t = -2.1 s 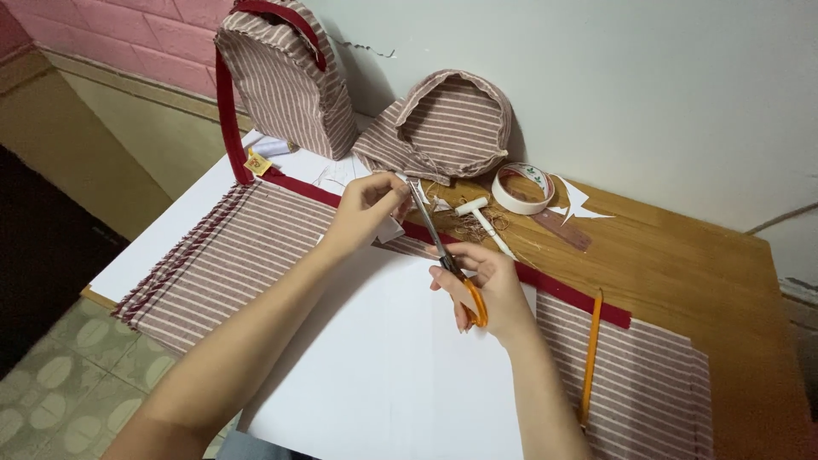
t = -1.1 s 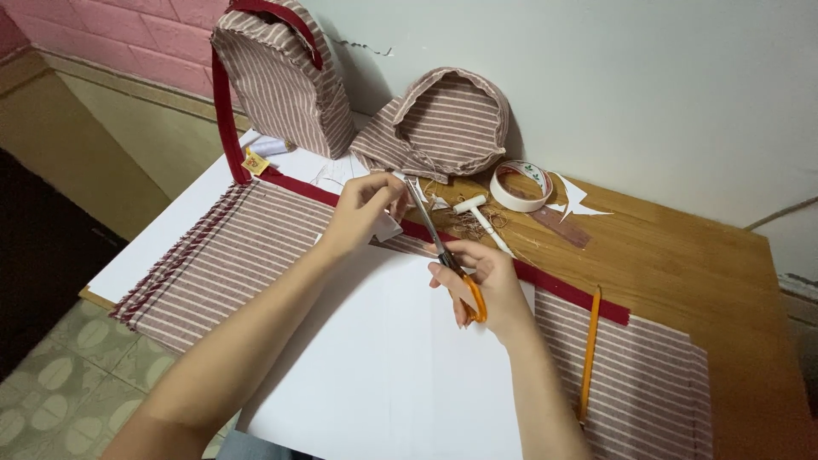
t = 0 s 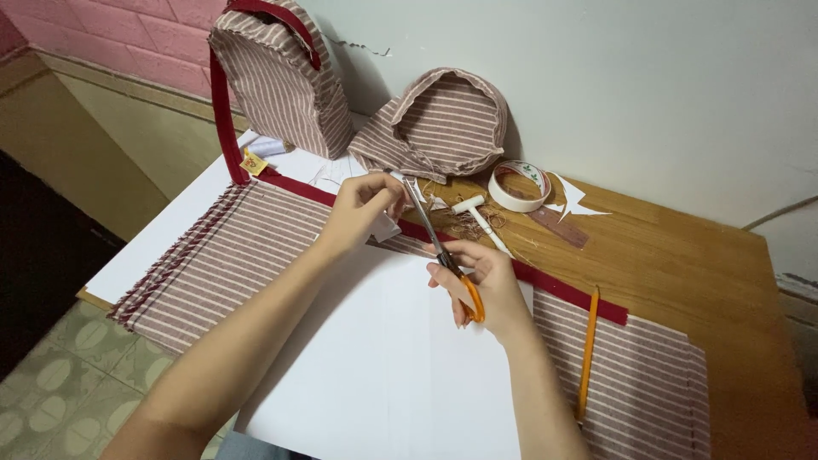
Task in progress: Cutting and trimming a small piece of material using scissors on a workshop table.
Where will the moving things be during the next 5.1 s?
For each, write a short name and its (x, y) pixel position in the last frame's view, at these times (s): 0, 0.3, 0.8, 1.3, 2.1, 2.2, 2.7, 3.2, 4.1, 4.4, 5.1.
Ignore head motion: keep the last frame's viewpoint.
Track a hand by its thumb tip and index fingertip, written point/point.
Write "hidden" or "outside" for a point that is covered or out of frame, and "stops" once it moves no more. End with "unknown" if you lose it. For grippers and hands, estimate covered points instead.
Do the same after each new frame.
orange-handled scissors: (444, 257) (442, 256) (443, 257) (444, 262) (443, 261) (443, 260) (462, 238) (516, 226) (503, 228) (458, 244) (425, 252)
small white-backed fabric square: (385, 229) (385, 229) (385, 229) (385, 229) (385, 229) (385, 229) (385, 229) (385, 229) (382, 212) (387, 166) (396, 162)
left hand: (401, 189)/(411, 198) (399, 190)/(407, 197) (401, 189)/(408, 201) (402, 190)/(407, 203) (402, 190)/(406, 204) (402, 189)/(407, 203) (401, 191)/(411, 193) (414, 195)/(407, 180) (394, 231)/(394, 205) (401, 170)/(394, 151) (386, 167)/(386, 173)
right hand: (431, 274)/(432, 254) (428, 274)/(432, 252) (431, 276)/(436, 253) (433, 277)/(437, 256) (435, 276)/(438, 256) (434, 276)/(438, 256) (442, 249)/(459, 230) (494, 227)/(519, 215) (478, 234)/(510, 214) (435, 257)/(456, 226) (419, 258)/(401, 234)

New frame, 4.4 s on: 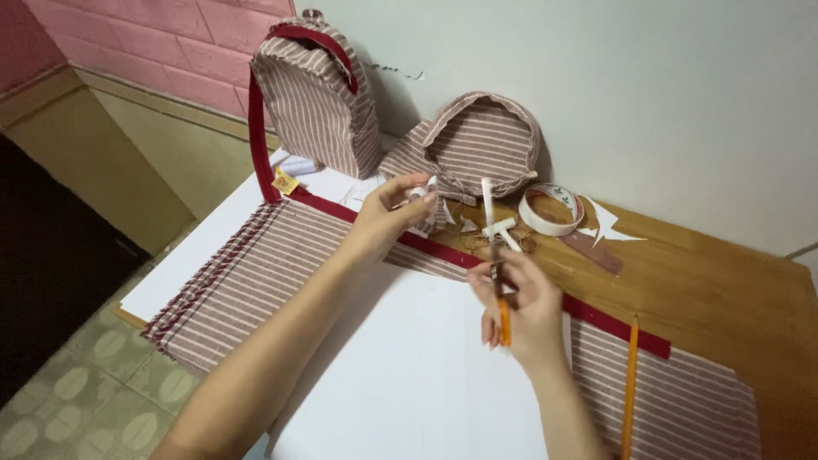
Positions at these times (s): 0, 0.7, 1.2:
orange-handled scissors: (496, 271) (465, 280) (472, 279)
left hand: (438, 195)/(428, 175) (422, 191)/(421, 196) (423, 189)/(428, 171)
right hand: (473, 284)/(493, 253) (462, 288)/(438, 260) (460, 283)/(446, 253)

